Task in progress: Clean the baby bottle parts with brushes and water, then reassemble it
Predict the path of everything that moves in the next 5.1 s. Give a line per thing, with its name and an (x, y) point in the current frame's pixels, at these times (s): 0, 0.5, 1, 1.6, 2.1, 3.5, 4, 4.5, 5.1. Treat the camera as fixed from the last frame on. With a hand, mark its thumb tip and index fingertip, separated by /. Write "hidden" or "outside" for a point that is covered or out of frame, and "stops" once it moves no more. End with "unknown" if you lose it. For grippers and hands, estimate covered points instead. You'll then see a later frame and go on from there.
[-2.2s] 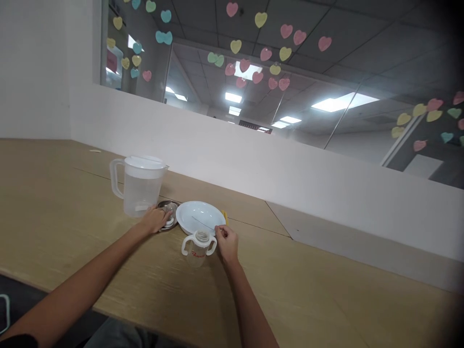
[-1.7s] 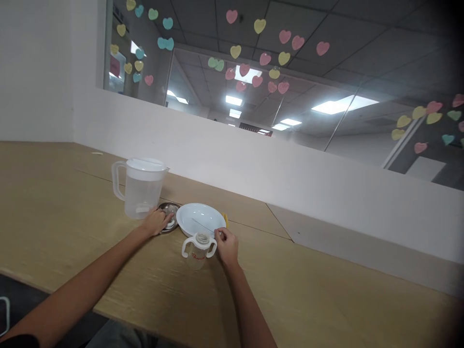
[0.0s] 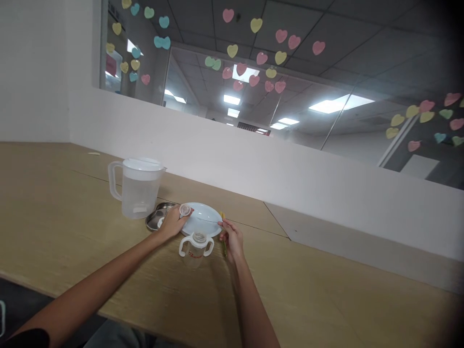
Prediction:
clear silicone nipple: (185, 210) (186, 211) (186, 215) (186, 218) (186, 218) (187, 217) (193, 222) stops
thin wire brush: (207, 221) (205, 217) (208, 217) (190, 235) (183, 238) (191, 230) (198, 224) (200, 222) (197, 225)
left hand: (191, 210)/(193, 212) (192, 214)/(192, 214) (187, 215)/(192, 216) (185, 218)/(192, 215) (186, 217)/(193, 215) (188, 219)/(192, 216) (190, 221)/(195, 220) (192, 220)/(196, 221) (193, 223)/(199, 222)
right hand: (223, 223)/(223, 220) (218, 222)/(218, 219) (223, 220)/(220, 218) (185, 256)/(181, 261) (176, 256)/(171, 257) (192, 251)/(183, 245) (207, 236)/(202, 227) (210, 229)/(203, 224) (200, 231)/(193, 226)

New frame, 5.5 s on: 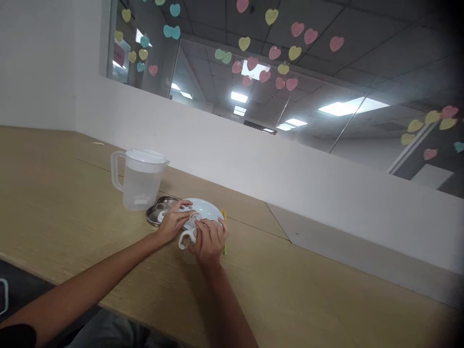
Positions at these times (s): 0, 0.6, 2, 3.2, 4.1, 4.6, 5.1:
clear silicone nipple: (196, 217) (193, 215) (203, 198) (205, 224) (202, 226) (200, 230) (200, 230)
thin wire brush: (198, 220) (195, 224) (210, 219) hidden (198, 216) stops
white screw collar ring: (162, 216) (162, 216) (162, 216) (162, 216) (162, 216) (162, 216) (165, 207)
left hand: (191, 215)/(198, 213) (190, 213)/(196, 213) (203, 201)/(204, 205) (209, 227)/(213, 230) (199, 223)/(203, 231) (169, 205)/(173, 204) (167, 204)/(166, 206)
right hand: (201, 227)/(195, 223) (203, 237)/(196, 231) (222, 226)/(219, 224) (221, 227)/(219, 225) (222, 227)/(219, 224) (223, 226)/(222, 221) (243, 223)/(245, 220)

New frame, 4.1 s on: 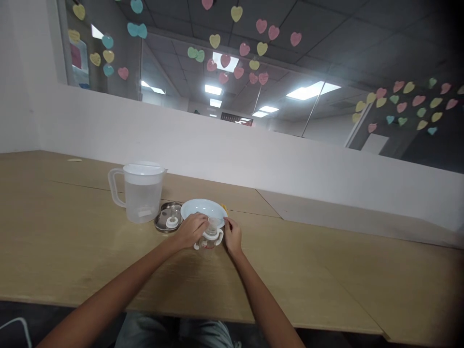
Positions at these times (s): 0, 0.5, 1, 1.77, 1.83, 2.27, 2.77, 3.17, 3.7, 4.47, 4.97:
white screw collar ring: (172, 222) (172, 222) (174, 214) (213, 261) (212, 259) (229, 242) (223, 217) (215, 226) (210, 227) stops
left hand: (209, 222)/(212, 228) (174, 211)/(177, 209) (172, 211)/(171, 212) (199, 251)/(201, 255) (199, 253)/(201, 258) (215, 253)/(219, 244) (216, 240)/(209, 213) (214, 239)/(208, 217) (212, 239)/(204, 225) (213, 238)/(210, 222) (213, 239)/(208, 216)
right hand: (227, 221)/(222, 218) (227, 219)/(224, 215) (244, 213)/(245, 210) (223, 251)/(210, 250) (223, 250)/(210, 252) (234, 237)/(220, 239) (219, 215)/(221, 208) (212, 223)/(216, 218) (219, 224)/(215, 225) (214, 233)/(214, 226) (219, 227)/(220, 221)

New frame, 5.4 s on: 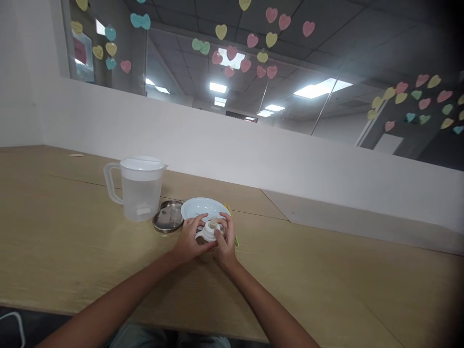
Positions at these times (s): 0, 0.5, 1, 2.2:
clear dome bottle cap: (175, 214) (175, 214) (175, 214) (210, 217)
left hand: (214, 241)/(208, 216) (211, 240)/(208, 219) (210, 246)/(212, 219) (204, 224)/(208, 210)
right hand: (216, 229)/(220, 215) (210, 230)/(217, 217) (208, 230)/(217, 217) (207, 232)/(221, 212)

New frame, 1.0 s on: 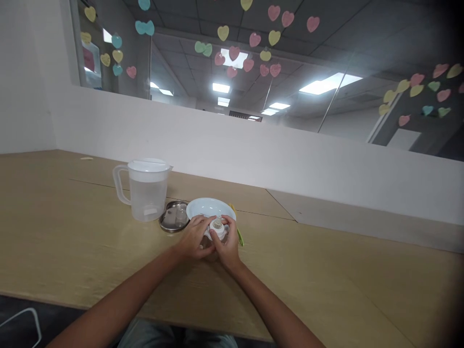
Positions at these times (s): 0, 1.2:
clear dome bottle cap: (181, 215) (215, 218)
left hand: (215, 247)/(216, 219) (209, 224)/(212, 210)

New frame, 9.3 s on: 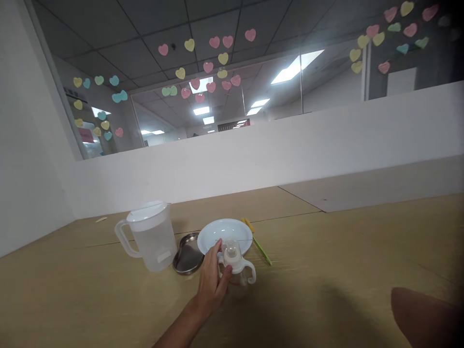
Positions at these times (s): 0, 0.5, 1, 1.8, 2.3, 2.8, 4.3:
green brush with yellow head: (257, 243) (257, 243) (257, 243) (254, 235) (261, 225) (253, 237) (247, 226)
left hand: (227, 267)/(220, 242) (228, 267)/(220, 242) (224, 267)/(218, 240) (229, 270)/(217, 241) (228, 270)/(221, 243) (233, 266)/(227, 243) (238, 267)/(218, 239)

